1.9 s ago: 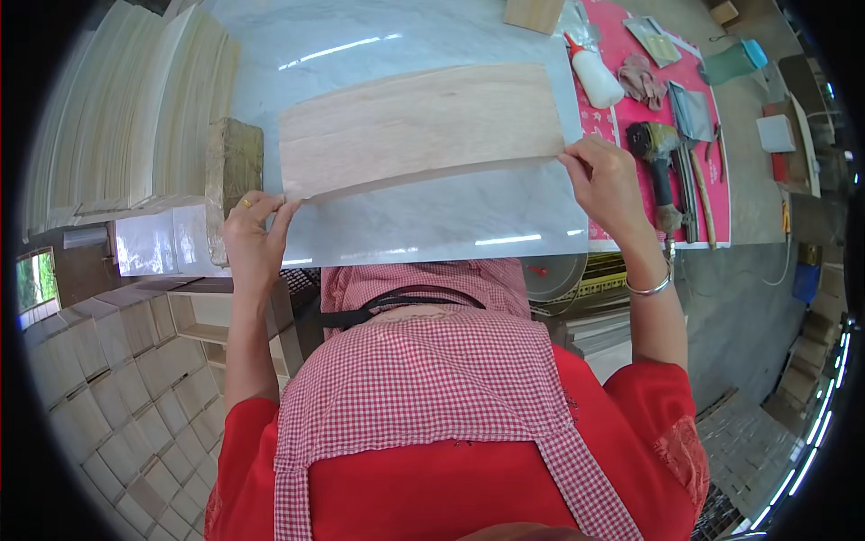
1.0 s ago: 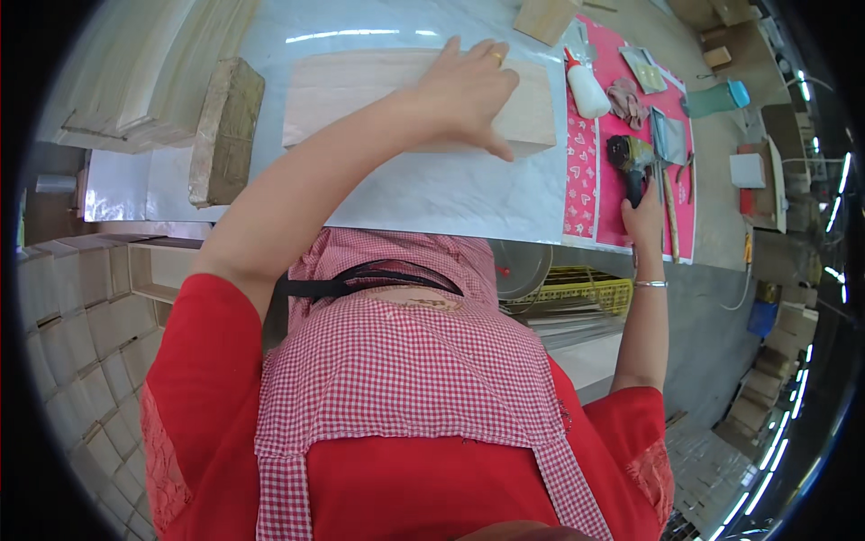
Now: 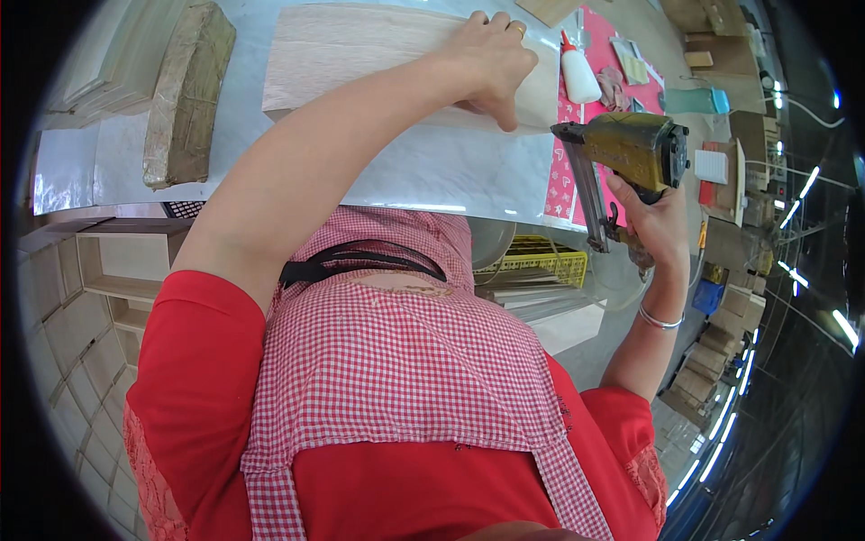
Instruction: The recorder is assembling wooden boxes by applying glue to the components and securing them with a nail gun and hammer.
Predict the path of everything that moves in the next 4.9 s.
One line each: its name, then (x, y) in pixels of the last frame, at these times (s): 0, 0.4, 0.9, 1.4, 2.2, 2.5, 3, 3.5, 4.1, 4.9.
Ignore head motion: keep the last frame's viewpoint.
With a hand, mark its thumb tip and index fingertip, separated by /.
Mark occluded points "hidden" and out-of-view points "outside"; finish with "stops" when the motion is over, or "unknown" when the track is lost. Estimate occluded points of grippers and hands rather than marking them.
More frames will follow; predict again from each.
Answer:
long wooden box: (406, 57) (411, 57) (381, 65) (442, 69) (414, 66) (404, 54) (392, 50) (346, 60) (427, 63) (439, 83)
yellow and black nail gun: (627, 162) (625, 169) (619, 161) (591, 149) (588, 149) (502, 126) (476, 117) (537, 144) (586, 198) (582, 179)
left hand: (500, 117)/(511, 66) (500, 116)/(513, 64) (329, 96)/(332, 30) (359, 118)/(352, 50) (364, 101)/(350, 28) (338, 118)/(336, 52) (343, 110)/(340, 53) (343, 226)/(270, 135) outside outside
right hand: (609, 181)/(616, 173) (601, 183)/(607, 188) (596, 180)/(606, 175) (570, 169)/(582, 160) (562, 170)/(574, 171) (478, 172)/(489, 137) (451, 173)/(469, 137) (508, 192)/(526, 154) (565, 225)/(580, 199) (570, 210)/(581, 175)

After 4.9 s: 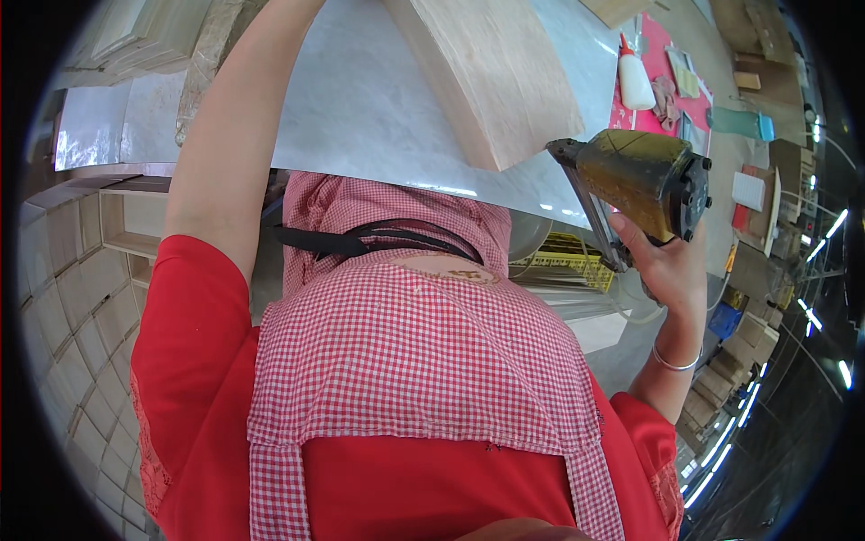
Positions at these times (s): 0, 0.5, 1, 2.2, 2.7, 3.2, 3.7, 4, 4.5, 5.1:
long wooden box: (493, 70) (496, 71) (485, 65) (525, 87) (523, 89) (509, 84) (508, 83) (501, 78) (467, 60) (466, 59)
yellow and black nail gun: (632, 189) (637, 202) (694, 179) (664, 194) (649, 183) (502, 203) (427, 205) (409, 199) (230, 140) (234, 137)
left hand: outside outside (364, 113)/(327, 90) (450, 133)/(460, 69) (453, 135)/(450, 81) (432, 155)/(438, 45) (443, 151)/(448, 50) (448, 154)/(429, 35) (452, 154)/(400, 43) (448, 156)/(400, 45)
right hand: (617, 218)/(631, 185) (616, 226)/(629, 197) (660, 189)/(668, 193) (629, 211)/(643, 193) (621, 211)/(637, 189) (571, 227)/(588, 190) (538, 246)/(568, 201) (539, 245)/(569, 195) (511, 152)/(533, 117) (517, 154)/(532, 109)

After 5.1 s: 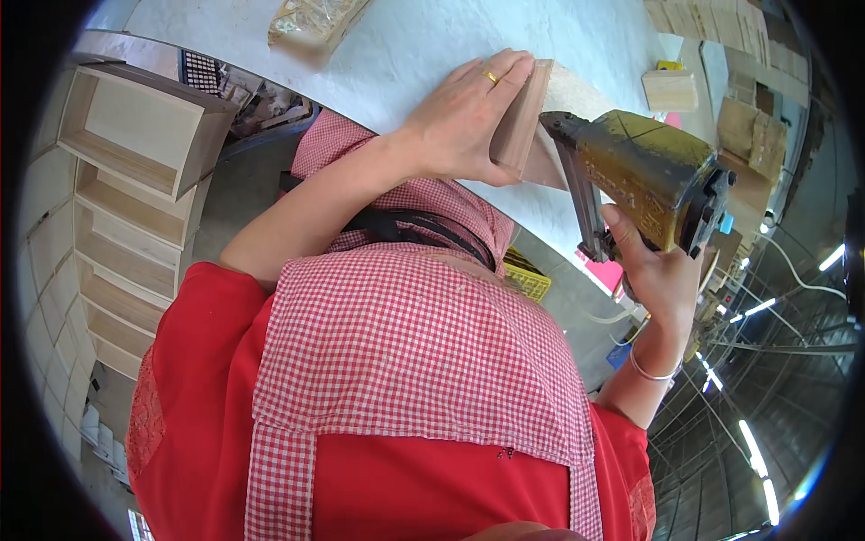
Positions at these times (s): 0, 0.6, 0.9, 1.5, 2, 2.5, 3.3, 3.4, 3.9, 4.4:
long wooden box: (574, 103) (718, 105) (734, 133) (707, 140) (715, 152) (725, 157) stops
yellow and black nail gun: (641, 184) (674, 233) (630, 217) (627, 226) stops
wooden-handled hammer: hidden (670, 272) (670, 272) (670, 272) (660, 277) (801, 370) (801, 417) (801, 422) (802, 432) hidden
right hand: (605, 213)/(625, 184) (634, 238)/(657, 233) (607, 217)/(628, 215) (605, 245)/(609, 253) (614, 247)/(612, 254) (731, 280)/(767, 269) (729, 296)/(772, 285) (731, 295)/(772, 285) (739, 310)/(778, 302) (739, 303)/(777, 287)

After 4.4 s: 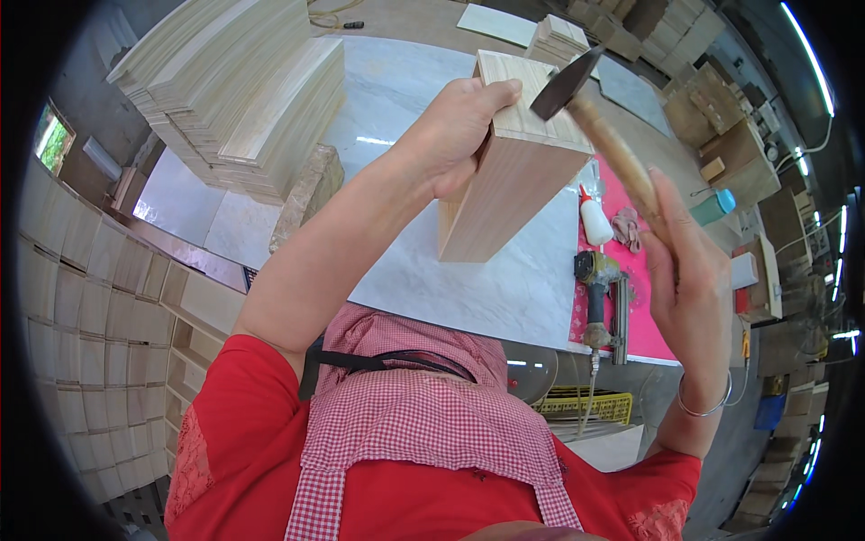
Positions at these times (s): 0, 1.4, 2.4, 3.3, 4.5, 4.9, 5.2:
long wooden box: (508, 165) (528, 165) (445, 215) (191, 388) (218, 330) (222, 293) (222, 293)
wooden-handled hammer: (608, 143) (682, 325) (665, 315) stops
left hand: (521, 77)/(536, 95) (518, 224)/(519, 209) (463, 309)/(455, 290) (211, 418)/(187, 406) (213, 382)/(203, 379) (187, 317)/(198, 310) (275, 211)/(273, 215)
right hand: (655, 236)/(658, 172) (668, 327)/(676, 330) (507, 208)/(514, 202) (295, 319)/(267, 284) (373, 286)/(372, 254) (550, 177)/(586, 175) (550, 163)/(592, 174)

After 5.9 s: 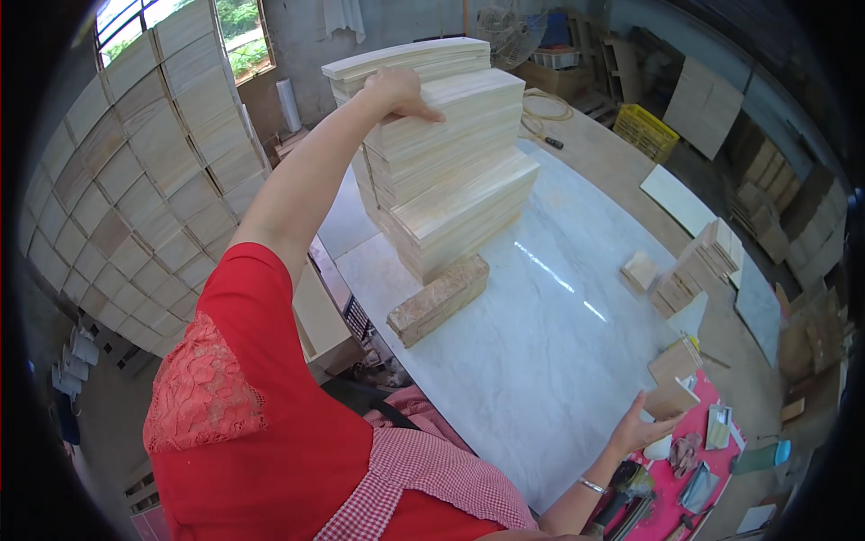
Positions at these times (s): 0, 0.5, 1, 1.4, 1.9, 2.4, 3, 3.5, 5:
long pale wooden board: (446, 89) (491, 305) (470, 341) (477, 349) (471, 348) (497, 371) (503, 369) stops
small wooden end piece: (670, 399) (611, 428) (563, 433) (566, 434) (563, 436) (543, 424) (546, 422) (546, 422) (558, 429)
left hand: (438, 124)/(404, 90) (447, 303)/(481, 248) (497, 372)/(524, 337) (486, 391)/(504, 378) (517, 421)/(551, 383) (511, 433)/(562, 393) stops
right hand: (646, 396)/(685, 414) (581, 432)/(635, 420) (540, 444)/(593, 418) (540, 445)/(592, 420) (534, 448)/(583, 420) (514, 434)/(556, 398) (511, 432)/(553, 396) (511, 433)/(553, 397) (509, 441)/(567, 413)

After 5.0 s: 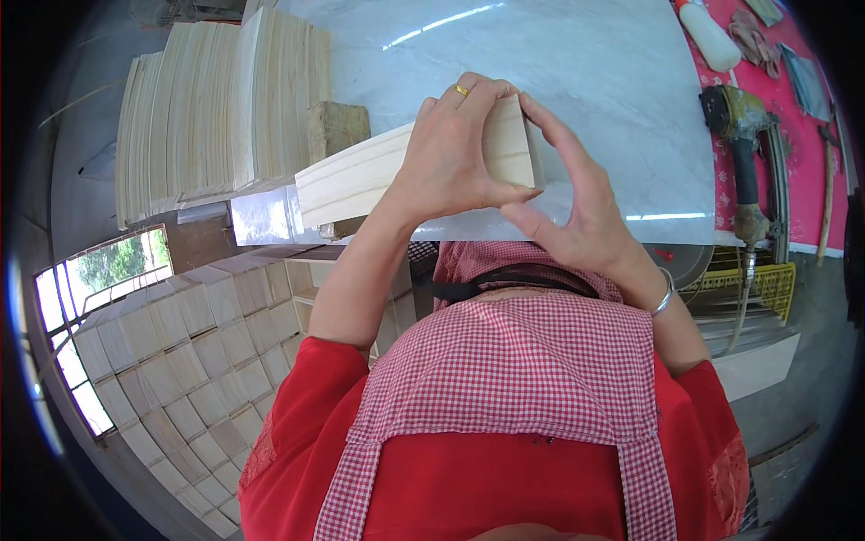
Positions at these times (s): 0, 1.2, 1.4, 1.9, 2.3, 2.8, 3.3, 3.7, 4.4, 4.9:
yellow and black nail gun: (743, 141) (767, 119) (726, 128) (674, 133) (651, 135) (604, 51) (610, 42) (772, 124) (775, 169) (775, 169)
long pale wooden board: (411, 162) (424, 137) (423, 132) (425, 132) (426, 135) (428, 146) (422, 148) (400, 137) (482, 145) (479, 158)
small wooden end piece: (532, 149) hidden hidden hidden hidden hidden hidden (477, 16) hidden hidden
left hand: (523, 187)/(510, 96) (555, 160)/(526, 80) (554, 166)/(530, 80) (552, 165)/(531, 84) (552, 165)/(524, 85) (552, 169)/(508, 95) (548, 168)/(503, 93) (439, 91)/(421, 87) (421, 183)/(426, 173) (514, 244)/(518, 218)
right hand: (518, 212)/(537, 112) (753, 163)/(771, 145) (734, 183)/(747, 140) (691, 201)/(684, 131) (679, 201)/(664, 135) (636, 102)/(625, 48) (640, 91)/(638, 41) (775, 162)/(789, 116) outside outside

